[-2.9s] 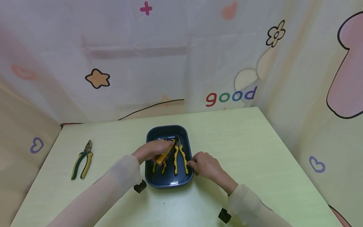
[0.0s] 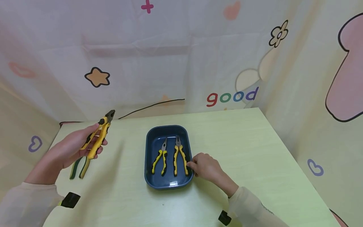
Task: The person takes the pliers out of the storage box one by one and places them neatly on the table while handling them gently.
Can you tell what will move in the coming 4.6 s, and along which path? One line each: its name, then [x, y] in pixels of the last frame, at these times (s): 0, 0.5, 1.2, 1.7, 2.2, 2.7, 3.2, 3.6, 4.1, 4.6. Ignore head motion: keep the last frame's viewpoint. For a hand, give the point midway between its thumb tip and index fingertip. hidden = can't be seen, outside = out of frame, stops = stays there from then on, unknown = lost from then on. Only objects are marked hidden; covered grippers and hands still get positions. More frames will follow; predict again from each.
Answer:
yellow and black combination pliers: [99, 133] [98, 134] [103, 139] [105, 144] [108, 146] stops
left hand: [111, 128] [110, 129] [113, 136] [117, 141] [117, 147] [114, 151] stops

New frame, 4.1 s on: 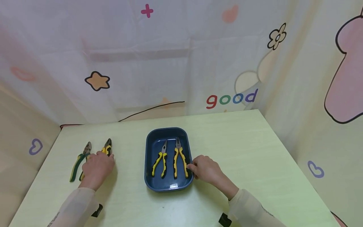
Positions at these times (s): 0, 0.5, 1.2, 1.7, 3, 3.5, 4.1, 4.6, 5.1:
yellow and black combination pliers: [105, 151] [106, 151] [105, 151] [106, 152] [107, 153] [105, 155] [103, 157] [104, 157] [100, 158]

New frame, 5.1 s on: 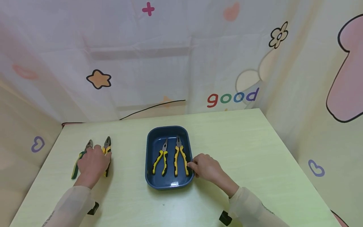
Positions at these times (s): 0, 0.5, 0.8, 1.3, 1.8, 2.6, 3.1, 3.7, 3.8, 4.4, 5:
yellow and black combination pliers: [180, 156] [180, 156] [180, 156] [180, 156] [180, 156] [180, 156] [180, 151] [179, 151] [179, 152] [177, 155] [172, 155]
left hand: [112, 152] [125, 144] [136, 143] [159, 144] [176, 151] [184, 164] [184, 163] [184, 163] [183, 164] [186, 162] [178, 153]

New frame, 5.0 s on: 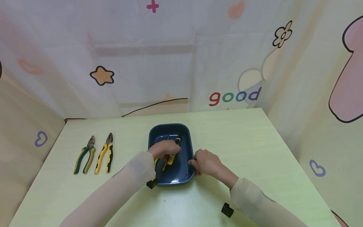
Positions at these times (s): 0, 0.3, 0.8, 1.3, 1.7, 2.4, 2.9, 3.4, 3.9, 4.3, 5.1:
yellow and black combination pliers: [174, 152] [173, 150] [174, 147] [173, 147] [172, 148] [165, 145] [155, 137] [136, 126] [121, 124] [115, 125] [107, 126]
left hand: [180, 150] [180, 145] [180, 140] [179, 141] [178, 142] [170, 141] [160, 134] [145, 124] [131, 120] [125, 122] [118, 122]

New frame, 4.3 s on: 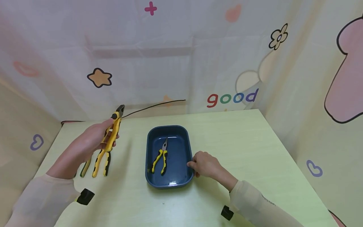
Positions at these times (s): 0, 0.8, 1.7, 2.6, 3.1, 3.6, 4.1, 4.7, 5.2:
yellow and black combination pliers: [113, 128] [105, 129] [108, 134] [109, 139] [112, 142] [115, 144] [119, 144] [120, 145] [122, 145]
left hand: [123, 124] [115, 125] [118, 130] [119, 137] [122, 139] [125, 142] [125, 143] [127, 148] [128, 149]

